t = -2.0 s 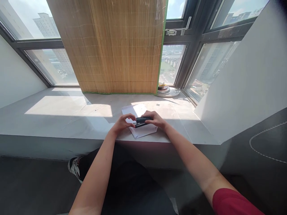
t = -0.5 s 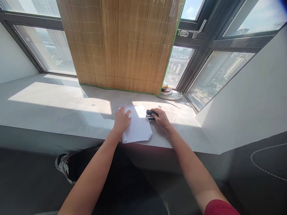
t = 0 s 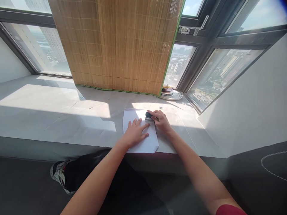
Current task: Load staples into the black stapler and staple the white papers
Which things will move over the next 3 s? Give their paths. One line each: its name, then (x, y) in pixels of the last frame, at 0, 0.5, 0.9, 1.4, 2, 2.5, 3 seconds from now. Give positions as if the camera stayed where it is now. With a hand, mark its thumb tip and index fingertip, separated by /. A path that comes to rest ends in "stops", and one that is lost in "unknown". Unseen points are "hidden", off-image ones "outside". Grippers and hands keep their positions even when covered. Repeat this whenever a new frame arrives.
black stapler: (151, 116) (151, 116) (150, 116) (149, 117) (148, 118) (155, 115) (145, 113)
left hand: (148, 133)/(149, 125) (148, 134)/(149, 125) (148, 133)/(149, 125) (149, 133)/(149, 125) (148, 133)/(148, 125) (148, 133)/(147, 125) (127, 112)/(130, 116)
right hand: (152, 117)/(146, 112) (152, 115)/(146, 113) (152, 116)/(145, 113) (151, 117)/(145, 114) (151, 120)/(143, 117) (159, 116)/(153, 109) (147, 116)/(145, 108)

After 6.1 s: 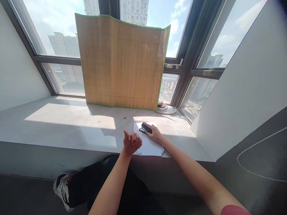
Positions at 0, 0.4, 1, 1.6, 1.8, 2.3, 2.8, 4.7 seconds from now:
black stapler: (146, 128) (147, 128) (148, 135) (148, 135) (148, 134) (147, 133) (138, 137) (149, 136)
left hand: (126, 129)/(132, 141) (132, 129)/(134, 129) (135, 129)/(137, 129) (134, 130)/(137, 129) (134, 129)/(137, 128) (129, 129)/(134, 127) (126, 129)/(132, 127) (128, 128)/(127, 139)
right hand: (146, 132)/(143, 123) (148, 130)/(147, 124) (158, 131)/(157, 136) (157, 133)/(162, 138) (156, 133)/(161, 138) (147, 136)/(146, 132) (144, 141)/(137, 140) (164, 122)/(162, 122)

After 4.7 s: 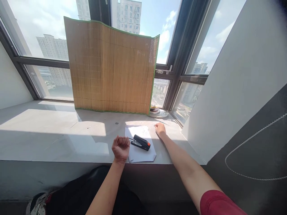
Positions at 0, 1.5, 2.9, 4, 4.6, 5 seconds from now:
black stapler: (141, 143) (141, 142) (142, 142) (147, 140) (146, 146) (159, 133)
left hand: (119, 134)/(118, 146) (128, 132)/(131, 131) (134, 142)/(135, 141) (133, 141)/(135, 139) (140, 148)/(140, 140) (129, 138)/(126, 133)
right hand: (157, 126)/(154, 127) (144, 141)/(143, 137) (144, 145)/(141, 138) (147, 142)/(145, 136) (145, 148)/(144, 141) (159, 133)/(160, 129)

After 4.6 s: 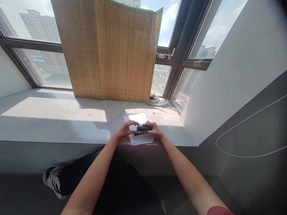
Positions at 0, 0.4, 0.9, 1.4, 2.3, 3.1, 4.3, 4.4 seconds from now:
black stapler: (143, 130) (156, 119) (152, 122) (147, 120) (147, 120) (146, 120) (149, 122) (154, 123)
white papers: (139, 130) (139, 129) (139, 129) (138, 131) (138, 132) (138, 132) (150, 132) (154, 133)
left hand: (138, 132)/(138, 125) (128, 124)/(125, 120) (128, 125)/(128, 122) (143, 135)/(144, 129) (142, 136)/(144, 131) (141, 135)/(144, 130) (120, 117)/(123, 123) (121, 117)/(123, 123)
right hand: (143, 132)/(141, 126) (156, 119)/(157, 116) (150, 124)/(148, 120) (148, 122)/(144, 117) (147, 121)/(144, 116) (149, 121)/(144, 117) (151, 125)/(149, 119) (154, 125)/(153, 119)

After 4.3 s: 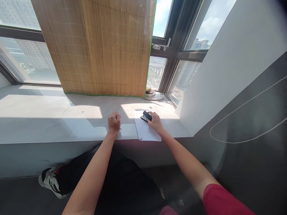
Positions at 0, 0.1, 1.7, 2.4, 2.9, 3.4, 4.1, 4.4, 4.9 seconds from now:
black stapler: (146, 116) (151, 117) (113, 117) (102, 115) (118, 117) (129, 117) (133, 121) stops
white papers: (148, 127) (151, 127) (113, 126) (102, 126) (120, 126) (130, 126) stops
left hand: (117, 113)/(120, 119) (117, 113)/(120, 119) (154, 155)/(152, 155) unknown
right hand: (148, 119)/(146, 114) (152, 119)/(150, 113) (109, 111)/(108, 109) (98, 114)/(95, 110) (119, 120)/(113, 110) (131, 120)/(130, 117) (136, 123)/(134, 118) (143, 115)/(142, 121) (143, 116)/(146, 122)

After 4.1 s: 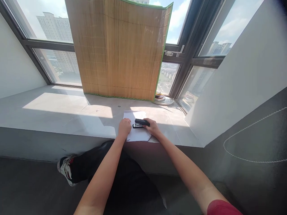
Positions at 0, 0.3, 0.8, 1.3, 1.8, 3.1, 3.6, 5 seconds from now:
left hand: (129, 121)/(132, 124) (128, 122)/(131, 124) (127, 121)/(130, 122) (126, 119)/(129, 122) (124, 115)/(127, 114) (138, 121)/(135, 120) (137, 118)/(138, 123) (120, 110)/(122, 109)
right hand: (143, 125)/(142, 121) (151, 119)/(150, 124) (151, 119)/(153, 126) (146, 121)/(145, 120) (146, 123)/(146, 123) (143, 125)/(142, 121) (152, 114)/(150, 114) (160, 117)/(159, 117)

